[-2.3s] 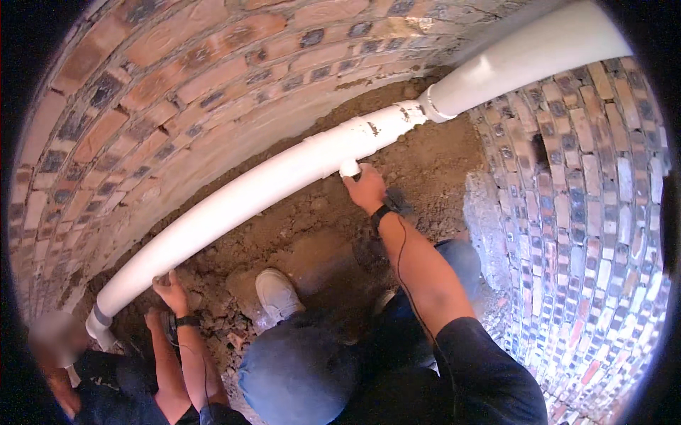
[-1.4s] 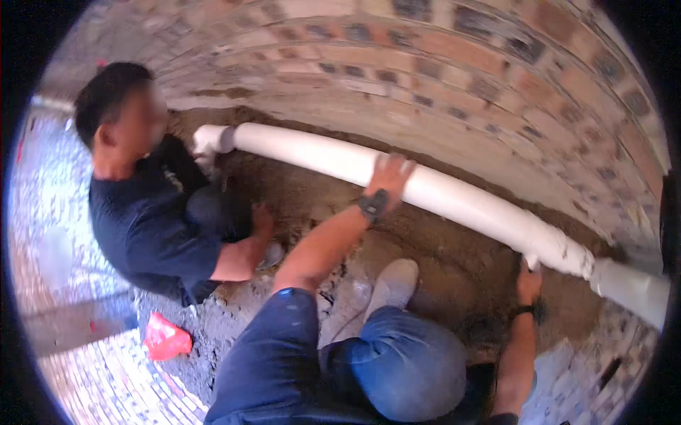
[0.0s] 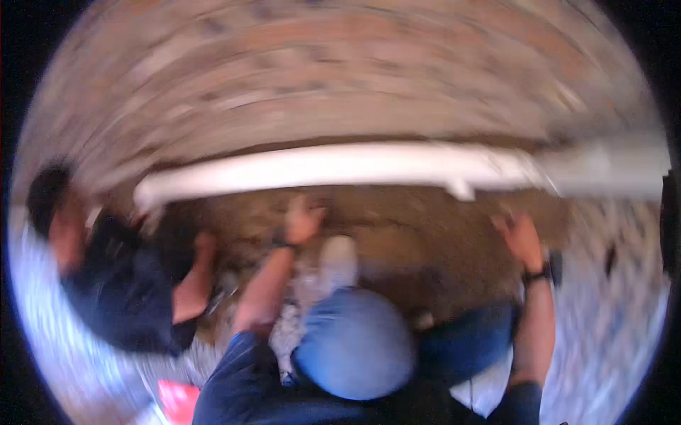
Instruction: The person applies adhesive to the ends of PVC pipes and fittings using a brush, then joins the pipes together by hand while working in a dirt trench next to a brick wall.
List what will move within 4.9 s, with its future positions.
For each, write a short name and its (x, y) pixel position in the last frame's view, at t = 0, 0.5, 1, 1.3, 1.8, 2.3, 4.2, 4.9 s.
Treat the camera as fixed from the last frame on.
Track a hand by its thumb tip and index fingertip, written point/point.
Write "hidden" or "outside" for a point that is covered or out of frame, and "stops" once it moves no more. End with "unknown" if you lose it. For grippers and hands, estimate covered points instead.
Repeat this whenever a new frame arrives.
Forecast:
small plastic glue bottle: hidden (490, 318) (489, 325) (507, 326) (593, 314) hidden hidden hidden
left hand: (323, 209)/(308, 199) (354, 260)/(347, 269) (354, 264)/(355, 272) (410, 353)/(429, 304) unknown
right hand: (495, 218)/(501, 205) (465, 353)/(467, 357) (476, 313)/(481, 319) (492, 323)/(505, 324) (574, 334)/(599, 308) unknown

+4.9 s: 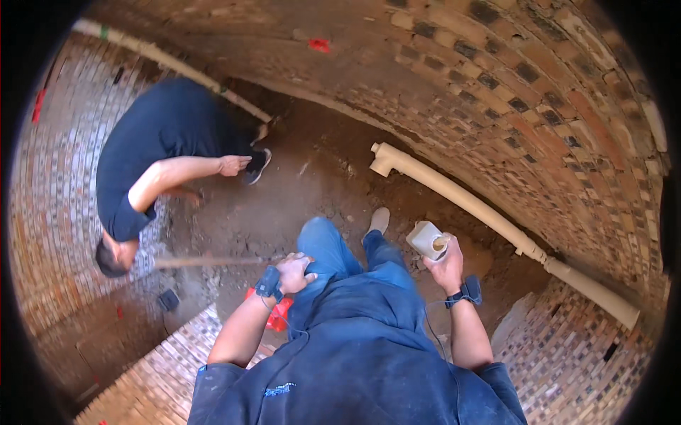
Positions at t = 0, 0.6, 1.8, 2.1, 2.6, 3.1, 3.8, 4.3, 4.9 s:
white PVC tee fitting: (384, 158) (384, 158) (384, 158) (384, 158) (384, 158) (389, 158) (390, 158) (384, 153) (365, 161)
small plastic glue bottle: (428, 240) (410, 217) (379, 227) (389, 218) (396, 214) stops
wooden-handled brush: (442, 241) (411, 236) (377, 239) (390, 229) (396, 225) (397, 217) stops
left hand: (313, 271)/(313, 257) (267, 172)/(273, 169) (360, 131)/(361, 129) (364, 135)/(366, 132) (366, 142)/(371, 134) (372, 150)/(377, 140) (372, 151)/(378, 149) (368, 144)/(374, 142) (357, 154)/(371, 148)
right hand: (427, 254)/(441, 234) (389, 241)/(413, 241) (365, 231)/(372, 242) (383, 223)/(389, 231) (389, 220)/(396, 228) (389, 215)/(396, 222) (385, 216)/(397, 225) (365, 227)/(374, 235) (383, 238)/(389, 237)

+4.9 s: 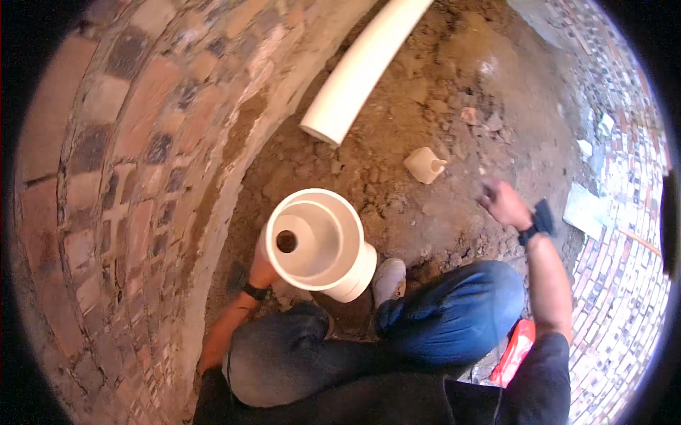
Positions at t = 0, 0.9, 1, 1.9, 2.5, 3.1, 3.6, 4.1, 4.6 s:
white PVC tee fitting: (319, 244) (313, 226) (319, 224) (336, 211) (346, 224) (333, 237) stops
wooden-handled brush: (439, 164) (436, 163) (435, 163) (461, 168) (403, 169) (394, 183) (405, 210) (399, 213) (403, 206)
left hand: (299, 248)/(283, 217) (290, 247)/(285, 219) (296, 245)/(291, 219) (310, 235)/(305, 206) (317, 247)/(316, 220) (302, 258)/(304, 224) (298, 254)/(295, 222) stops
right hand: (480, 197)/(476, 182) (436, 163)/(435, 157) (434, 165)/(434, 159) (483, 164)/(479, 163) (433, 162)/(424, 160) (415, 174)/(410, 166) (424, 191)/(413, 193) (419, 190)/(411, 194) (427, 180)/(422, 183)

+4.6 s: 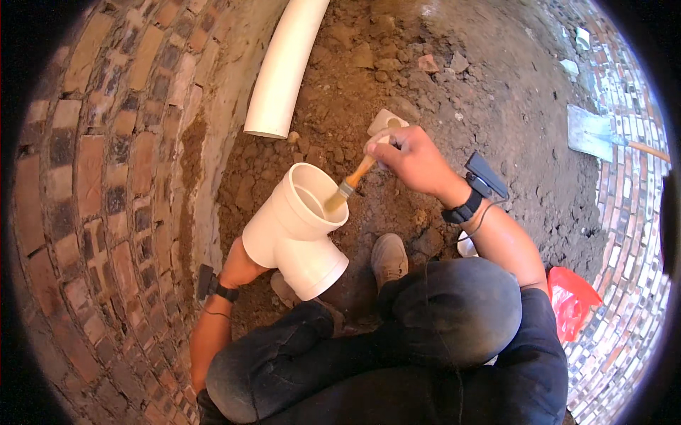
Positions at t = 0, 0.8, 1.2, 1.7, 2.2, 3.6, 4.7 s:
white PVC tee fitting: (296, 232) (280, 236) (277, 243) (276, 241) (280, 249) (248, 240) (244, 237)
wooden-handled brush: (355, 177) (412, 118) (410, 121) (416, 109) (288, 104) (282, 108) (299, 151)
left hand: (281, 256)/(272, 226) (272, 267)/(260, 245) (274, 277)/(260, 254) (274, 273)/(258, 252) (277, 281)/(264, 264) (252, 275)/(234, 258) (255, 280)/(239, 265)
right hand: (371, 141)/(370, 147) (426, 111)/(426, 107) (420, 111)/(421, 109) (447, 91)/(439, 94) (311, 74)/(310, 78) (307, 87)/(306, 92) (292, 167)/(291, 172)

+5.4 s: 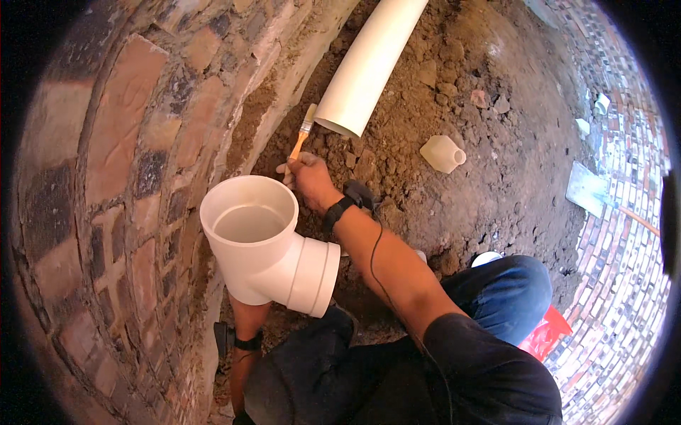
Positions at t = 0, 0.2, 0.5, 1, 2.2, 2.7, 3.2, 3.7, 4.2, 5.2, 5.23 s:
white PVC tee fitting: (266, 246) (262, 244) (254, 251) (247, 262) (278, 226) (278, 228) (300, 221) (294, 229) (303, 197) (316, 175) (316, 175)
wooden-handled brush: (302, 135) (301, 130) (316, 134) (316, 146) (377, 143) (353, 148) (345, 106) (428, 124) (489, 145) (459, 156) (459, 156)
left hand: (273, 286)/(254, 267) (270, 284)/(252, 266) (264, 289)/(250, 274) (263, 299)/(247, 283) (286, 271)/(258, 252) (282, 270)/(259, 254) (293, 261)/(273, 245) (291, 271)/(276, 254) (292, 241)/(282, 222) (310, 216)/(300, 204) (308, 216)/(299, 204)
right hand: (289, 154)/(283, 159) (285, 153)/(278, 158) (296, 153)/(290, 155) (306, 156)/(301, 159) (389, 155)/(388, 157) (365, 156)/(359, 161) (360, 97)/(369, 98) (316, 90)/(325, 84) (500, 137)/(505, 139) (404, 175)/(417, 170) (388, 181)/(403, 176)

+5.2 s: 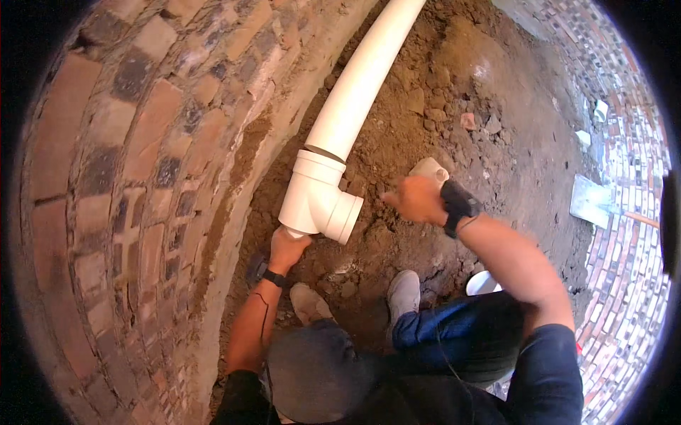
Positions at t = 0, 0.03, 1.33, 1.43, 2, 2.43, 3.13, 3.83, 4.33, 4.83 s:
white PVC tee fitting: (317, 198) (317, 198) (318, 194) (320, 193) (325, 183) stops
left hand: (309, 233)/(302, 223) (308, 233)/(301, 224) (305, 230)/(303, 221) (307, 227)/(304, 217) (311, 219)/(307, 209) (314, 214)/(309, 203) (313, 212)/(309, 203) (310, 191)/(311, 194) (311, 192)/(310, 192) (305, 189)/(309, 195)
right hand: (392, 195)/(406, 192) (377, 201)/(394, 197) (349, 191)/(354, 194) (350, 192)/(357, 196) (356, 184)/(368, 187) (362, 181)/(366, 181) (346, 204)/(368, 197) (354, 183)/(367, 181) (355, 184)/(364, 181) (386, 201)/(372, 207)

